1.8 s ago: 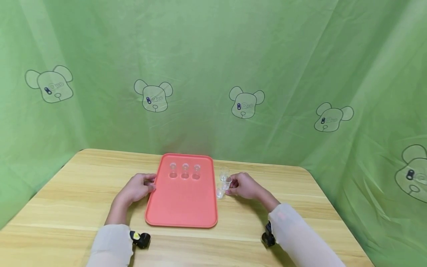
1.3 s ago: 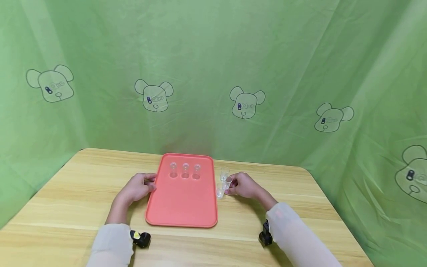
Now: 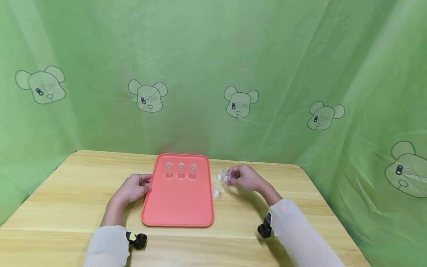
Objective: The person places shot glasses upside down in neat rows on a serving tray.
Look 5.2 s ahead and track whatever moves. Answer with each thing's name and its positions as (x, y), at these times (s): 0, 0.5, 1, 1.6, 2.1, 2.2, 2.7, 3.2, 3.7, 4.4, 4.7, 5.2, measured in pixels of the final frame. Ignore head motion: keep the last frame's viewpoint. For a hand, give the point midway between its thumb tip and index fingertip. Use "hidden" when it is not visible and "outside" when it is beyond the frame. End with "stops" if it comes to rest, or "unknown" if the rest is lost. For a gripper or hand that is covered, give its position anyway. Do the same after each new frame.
clear shot glass: (227, 174) (223, 166) (210, 164) (191, 167) (178, 169) (176, 169) (175, 172) (173, 176) (170, 179) stops
right hand: (238, 181) (233, 174) (221, 170) (205, 172) (194, 173) (193, 173) (190, 173) (186, 173) (184, 175) (180, 176) (179, 176) (180, 172)

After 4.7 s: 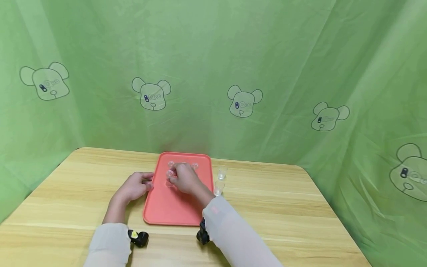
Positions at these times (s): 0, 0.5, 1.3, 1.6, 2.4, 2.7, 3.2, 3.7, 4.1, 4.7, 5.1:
right hand: (181, 175) (183, 171) (205, 160) (216, 159) (231, 164) (231, 168) (232, 176) (231, 176) (231, 176) (232, 176) (234, 172)

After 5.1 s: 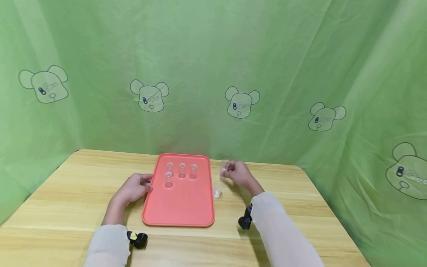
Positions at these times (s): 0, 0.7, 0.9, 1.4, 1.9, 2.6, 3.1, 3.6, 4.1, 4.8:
clear shot glass: (224, 168) (220, 159) (215, 158) (205, 158) (198, 163) (190, 170) (187, 172) (185, 176) (183, 178) (182, 179)
right hand: (232, 172) (228, 165) (224, 164) (215, 165) (209, 168) (202, 173) (201, 175) (200, 176) (196, 176) (194, 177)

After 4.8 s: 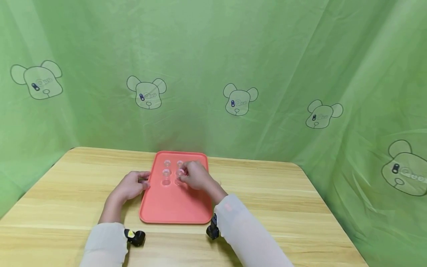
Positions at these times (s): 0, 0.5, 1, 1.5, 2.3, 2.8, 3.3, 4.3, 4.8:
right hand: (192, 175) (191, 175) (195, 170) (204, 166) (220, 176) (224, 186) (225, 192) (227, 190) (226, 185)

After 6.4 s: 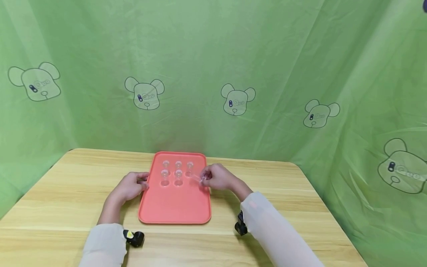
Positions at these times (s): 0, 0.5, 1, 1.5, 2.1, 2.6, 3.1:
right hand: (212, 181) (211, 179) (206, 176) (203, 175) stops

